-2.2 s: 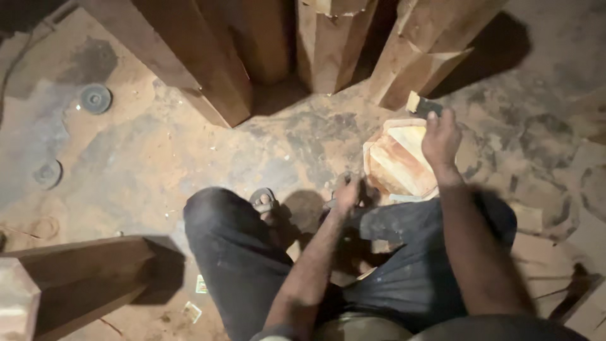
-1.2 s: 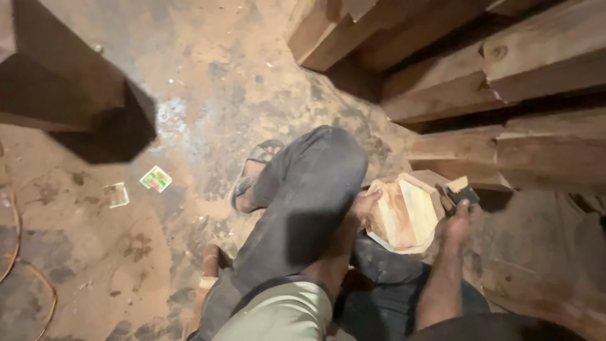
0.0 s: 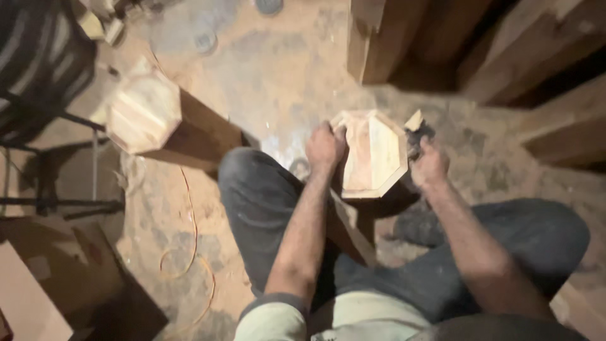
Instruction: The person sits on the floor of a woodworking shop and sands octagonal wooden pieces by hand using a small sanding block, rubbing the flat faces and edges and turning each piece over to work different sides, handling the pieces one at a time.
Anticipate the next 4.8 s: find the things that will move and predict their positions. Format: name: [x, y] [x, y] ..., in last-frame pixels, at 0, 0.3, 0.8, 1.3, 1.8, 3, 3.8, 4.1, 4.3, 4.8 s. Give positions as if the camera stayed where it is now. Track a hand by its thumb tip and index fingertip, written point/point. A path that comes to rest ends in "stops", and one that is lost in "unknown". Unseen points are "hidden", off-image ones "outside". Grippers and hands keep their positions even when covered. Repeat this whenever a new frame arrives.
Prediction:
small dark sanding block / scraper: [419, 130] [427, 161] [418, 185] [476, 169] [495, 171] [411, 193] [393, 205] [408, 205] [410, 181] [382, 209]
left hand: [342, 127]/[329, 130] [352, 132]/[337, 129] [353, 137]/[335, 123] [350, 136]/[327, 117] [438, 258]/[446, 209] [342, 150]/[326, 142] stops
right hand: [424, 130]/[420, 124] [439, 167]/[437, 158] [437, 191]/[434, 186] [468, 172]/[476, 161] [493, 175]/[497, 162] [426, 208]/[407, 190] [405, 221]/[391, 203] [427, 212]/[407, 195] [415, 182]/[404, 173] [389, 211]/[380, 206]

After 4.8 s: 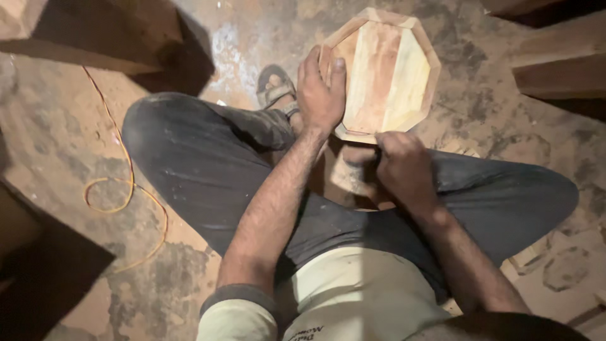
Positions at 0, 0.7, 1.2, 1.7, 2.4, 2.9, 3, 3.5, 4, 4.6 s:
octagonal wooden column: [381, 77] [377, 77] [375, 72] [392, 81] [395, 84] [395, 82] [396, 81] [397, 81] [395, 81] [382, 82]
small dark sanding block / scraper: [381, 144] [423, 136] [412, 136] [451, 128] [407, 146] [405, 150] [408, 149] [408, 146] [431, 124] [380, 141]
left hand: [340, 62]/[316, 47] [336, 57]/[315, 41] [329, 39]/[327, 24] [339, 82]/[328, 65] [344, 83]/[331, 65] [347, 82]/[332, 63] [349, 82]/[334, 64] [348, 83]/[334, 65] [345, 84]/[331, 66] [333, 80]/[318, 61]
right hand: [389, 148]/[379, 141] [422, 135]/[417, 128] [409, 147]/[413, 134] [452, 131]/[452, 121] [416, 167]/[407, 142] [407, 165]/[399, 147] [420, 163]/[406, 140] [422, 160]/[406, 138] [430, 132]/[428, 120] [380, 150]/[378, 137]

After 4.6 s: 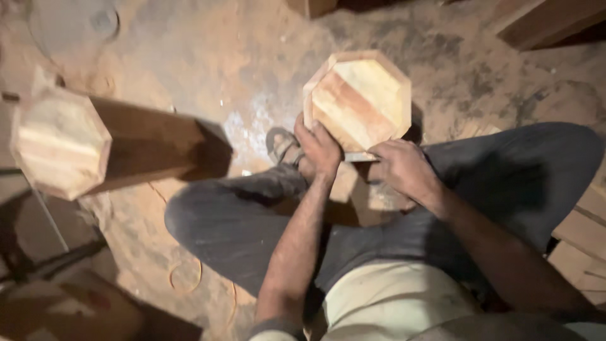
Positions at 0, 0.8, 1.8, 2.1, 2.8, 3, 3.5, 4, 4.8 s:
small dark sanding block / scraper: [377, 153] [430, 124] [384, 150] [381, 162] [368, 165] [359, 169] [363, 167] [353, 161] [388, 152]
left hand: [317, 121]/[301, 111] [344, 75]/[323, 49] [306, 101]/[297, 96] [308, 98]/[299, 94] stops
right hand: [381, 162]/[373, 151] [432, 124]/[429, 116] [395, 156]/[383, 146] [399, 165]/[376, 154] [382, 176]/[361, 159] [376, 180]/[356, 161] [383, 167]/[364, 158] [353, 170]/[353, 158] [400, 168]/[388, 155]

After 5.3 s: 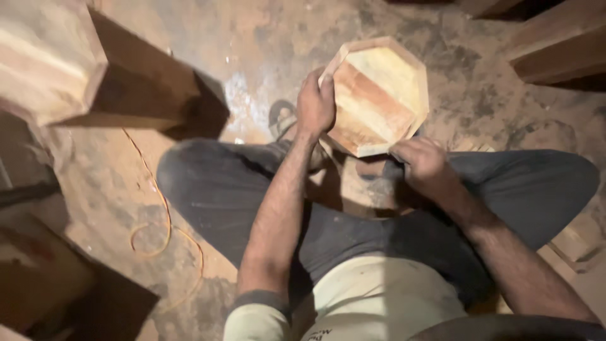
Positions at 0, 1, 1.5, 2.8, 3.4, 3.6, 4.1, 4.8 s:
octagonal wooden column: [373, 98] [378, 103] [376, 113] [377, 111] [379, 109] [378, 111] [380, 109] [375, 112]
small dark sanding block / scraper: [396, 156] [431, 127] [442, 102] [447, 133] [421, 148] [428, 151] [419, 146] [401, 163]
left hand: [328, 77]/[323, 67] [359, 89]/[328, 73] [348, 109]/[315, 91] [349, 108]/[316, 91] [350, 107]/[316, 89] [350, 106]/[317, 87] [350, 106]/[317, 88] [345, 109]/[313, 91]
right hand: [405, 156]/[393, 151] [434, 127]/[436, 117] [441, 103]/[443, 96] [445, 134]/[443, 128] [429, 158]/[420, 144] [441, 155]/[429, 143] [437, 159]/[422, 146] [408, 184]/[397, 167]

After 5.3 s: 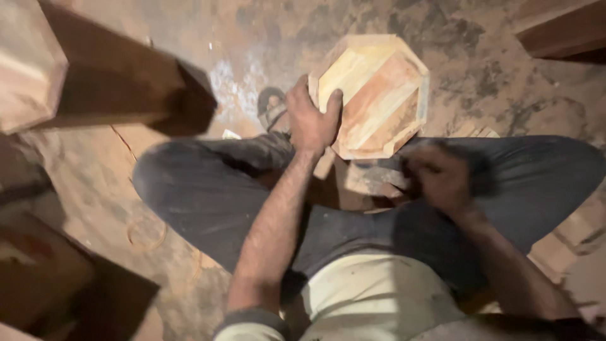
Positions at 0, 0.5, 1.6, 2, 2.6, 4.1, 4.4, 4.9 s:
octagonal wooden column: [369, 97] [370, 98] [366, 104] [365, 83] [356, 98] [368, 95] stops
small dark sanding block / scraper: [409, 166] [402, 146] [402, 148] [412, 120] [439, 107] [389, 157] [435, 112] [419, 121]
left hand: [338, 95]/[303, 75] [338, 96]/[302, 77] [358, 71]/[345, 28] [362, 46]/[336, 20] [321, 96]/[300, 88] [332, 97]/[304, 85] [335, 91]/[307, 80] [337, 94]/[310, 81]
right hand: [417, 164]/[415, 154] [410, 142]/[404, 141] [400, 148]/[392, 141] [424, 118]/[423, 109] [439, 111]/[437, 100] [406, 176]/[390, 165] [451, 123]/[448, 115] [422, 120]/[416, 113]

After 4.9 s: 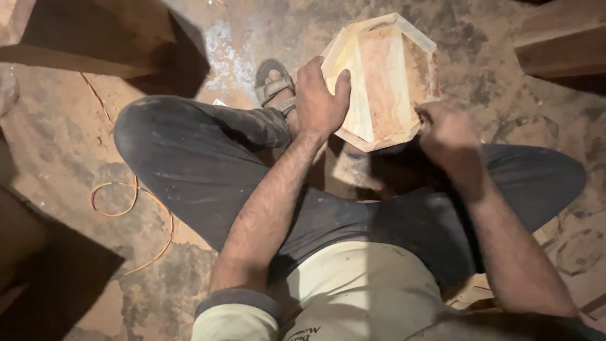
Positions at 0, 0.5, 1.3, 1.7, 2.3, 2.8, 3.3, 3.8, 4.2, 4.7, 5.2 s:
octagonal wooden column: [380, 82] [373, 85] [362, 87] [359, 83] [359, 86] [359, 85] [359, 84] [359, 82] [362, 79] [363, 68] [366, 66]
small dark sanding block / scraper: [423, 116] [377, 150] [421, 136] [432, 113] [398, 104] [395, 114] [396, 119] [359, 145] [397, 146] [453, 117] [425, 81]
left hand: [346, 76]/[319, 57] [339, 73]/[316, 55] [396, 56]/[391, 22] [388, 44]/[378, 12] [386, 46]/[378, 9] [388, 43]/[379, 8] [389, 42]/[380, 8] [387, 40]/[381, 5] [392, 35]/[378, 10] [364, 34]/outside [340, 23]/[315, 10]
right hand: [427, 115]/[422, 107] [387, 158]/[379, 145] [427, 141]/[431, 129] [434, 119]/[438, 113] [402, 123]/[402, 100] [393, 136]/[403, 110] [385, 140]/[401, 118] [365, 163]/[363, 151] [402, 155]/[400, 140] [452, 120]/[452, 110] [435, 87]/[417, 79]

